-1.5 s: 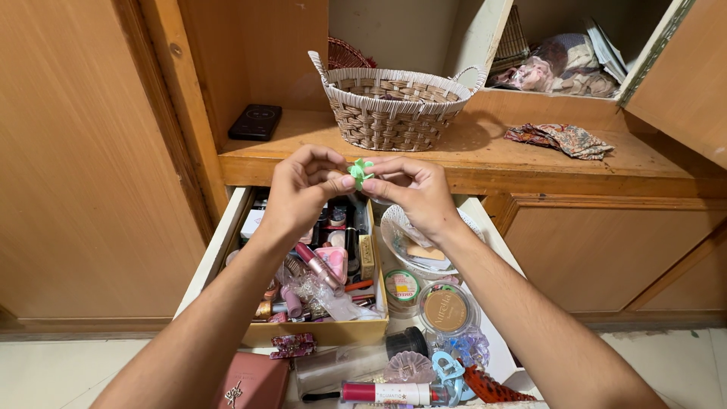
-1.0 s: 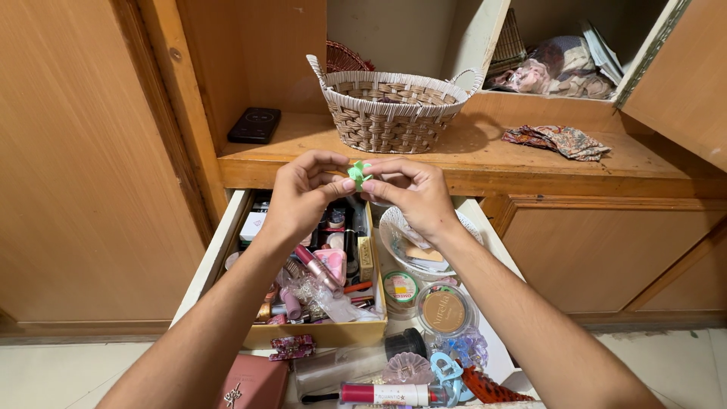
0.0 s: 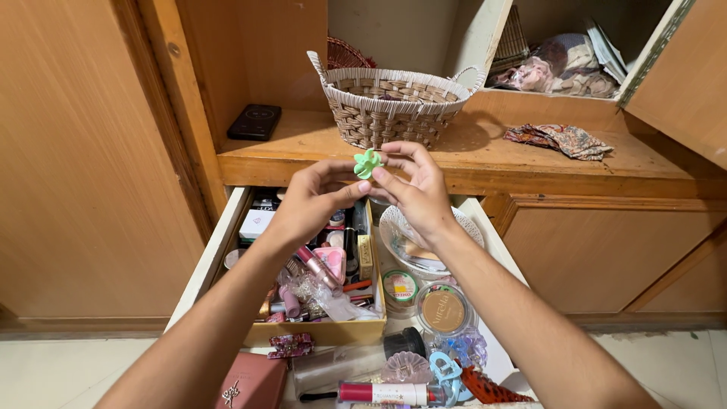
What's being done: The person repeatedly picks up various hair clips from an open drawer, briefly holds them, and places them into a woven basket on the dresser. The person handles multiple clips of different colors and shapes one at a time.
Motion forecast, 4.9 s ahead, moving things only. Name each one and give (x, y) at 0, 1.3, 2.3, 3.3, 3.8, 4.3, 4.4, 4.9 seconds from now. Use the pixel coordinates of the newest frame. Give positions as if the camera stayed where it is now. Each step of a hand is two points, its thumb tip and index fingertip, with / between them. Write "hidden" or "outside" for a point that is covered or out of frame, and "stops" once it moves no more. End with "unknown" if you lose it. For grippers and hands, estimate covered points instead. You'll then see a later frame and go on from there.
green flower hair clip: (367, 164) (366, 172) (359, 165) (400, 95) (419, 19) hidden hidden hidden
left hand: (363, 185)/(363, 167) (363, 186)/(363, 161) (351, 176)/(349, 153) (398, 102)/(394, 88) (413, 27)/(409, 14) (370, 67)/(371, 44) (369, 70)/(371, 51) (351, 106)/(354, 97)
right hand: (378, 170)/(385, 148) (377, 169)/(372, 164) (372, 171)/(363, 157) (408, 108)/(403, 93) (423, 31)/(424, 19) (415, 56)/(430, 43) (418, 58)/(428, 47) (399, 99)/(399, 93)

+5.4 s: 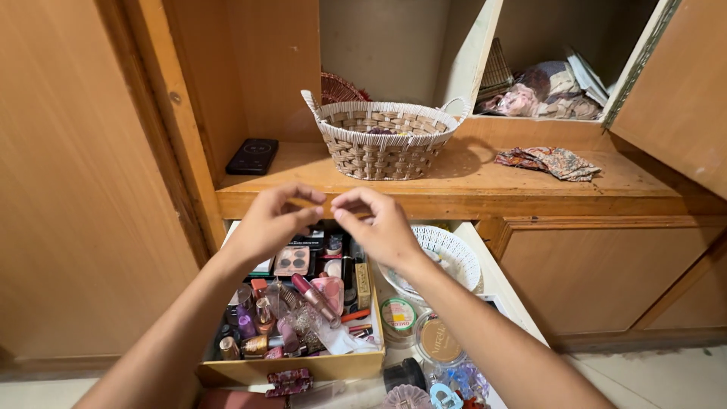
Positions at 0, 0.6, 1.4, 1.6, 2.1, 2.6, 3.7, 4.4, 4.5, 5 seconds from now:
silver hair clip in clear plastic wrapper: (309, 320) (309, 320) (313, 308) (313, 286) (332, 234) (338, 230) (337, 234) (334, 229) stops
left hand: (318, 210)/(322, 202) (304, 315)/(307, 297) (304, 305)/(307, 297) (307, 273)/(304, 268) (314, 231)/(312, 228) (318, 238)/(317, 222) (325, 247)/(330, 226) stops
right hand: (338, 214)/(336, 208) (318, 297)/(317, 289) (320, 301)/(324, 298) (325, 268)/(328, 270) (326, 261)/(343, 233) (335, 250)/(340, 234) (338, 256)/(338, 239) (341, 249)/(342, 241) stops

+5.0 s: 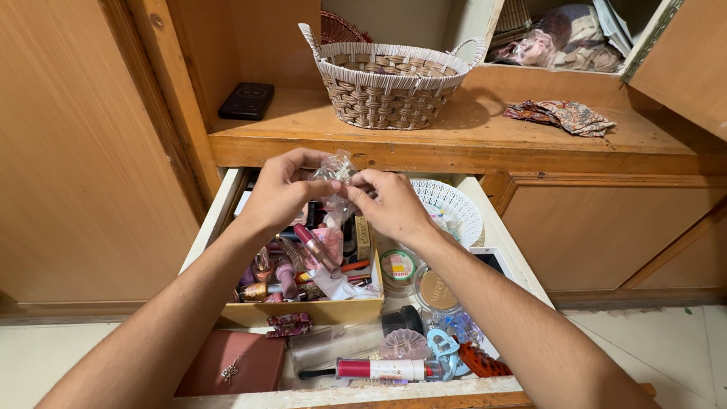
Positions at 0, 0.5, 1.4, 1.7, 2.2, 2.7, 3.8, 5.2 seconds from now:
silver hair clip in clear plastic wrapper: (337, 174) (339, 179) (338, 173) (339, 178) (342, 175) (342, 169) (347, 171) (345, 115)
left hand: (334, 187)/(332, 164) (333, 189)/(333, 164) (339, 186)/(336, 163) (334, 186)/(331, 167) (330, 174)/(320, 166) (333, 173)/(302, 179) (341, 188)/(336, 173) (334, 145)/(328, 134)
right hand: (345, 191)/(347, 190) (343, 199)/(349, 186) (352, 187)/(354, 189) (342, 199)/(346, 177) (339, 190)/(349, 169) (340, 189)/(355, 184) (350, 186)/(352, 169) (365, 127)/(372, 98)

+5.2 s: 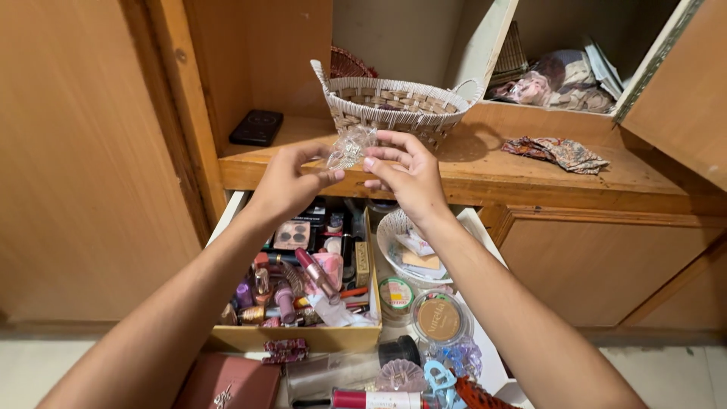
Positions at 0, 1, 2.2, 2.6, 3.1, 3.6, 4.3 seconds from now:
silver hair clip in clear plastic wrapper: (352, 149) (415, 51) hidden hidden hidden hidden hidden
translucent brown hair clip: (291, 275) (291, 275) (291, 275) (291, 275) (291, 275) (301, 275) (342, 209)
left hand: (340, 176)/(335, 166) (390, 62)/(382, 53) (332, 126)/(338, 117) (317, 200)/(321, 189) (290, 270)/(296, 259) (296, 285)/(293, 268) (341, 220)/(343, 214)
right hand: (370, 161)/(377, 134) (438, 65)/(440, 53) (404, 140)/(401, 127) (368, 196)/(363, 180) (332, 255)/(327, 235) (328, 270)/(321, 251) (345, 229)/(354, 208)

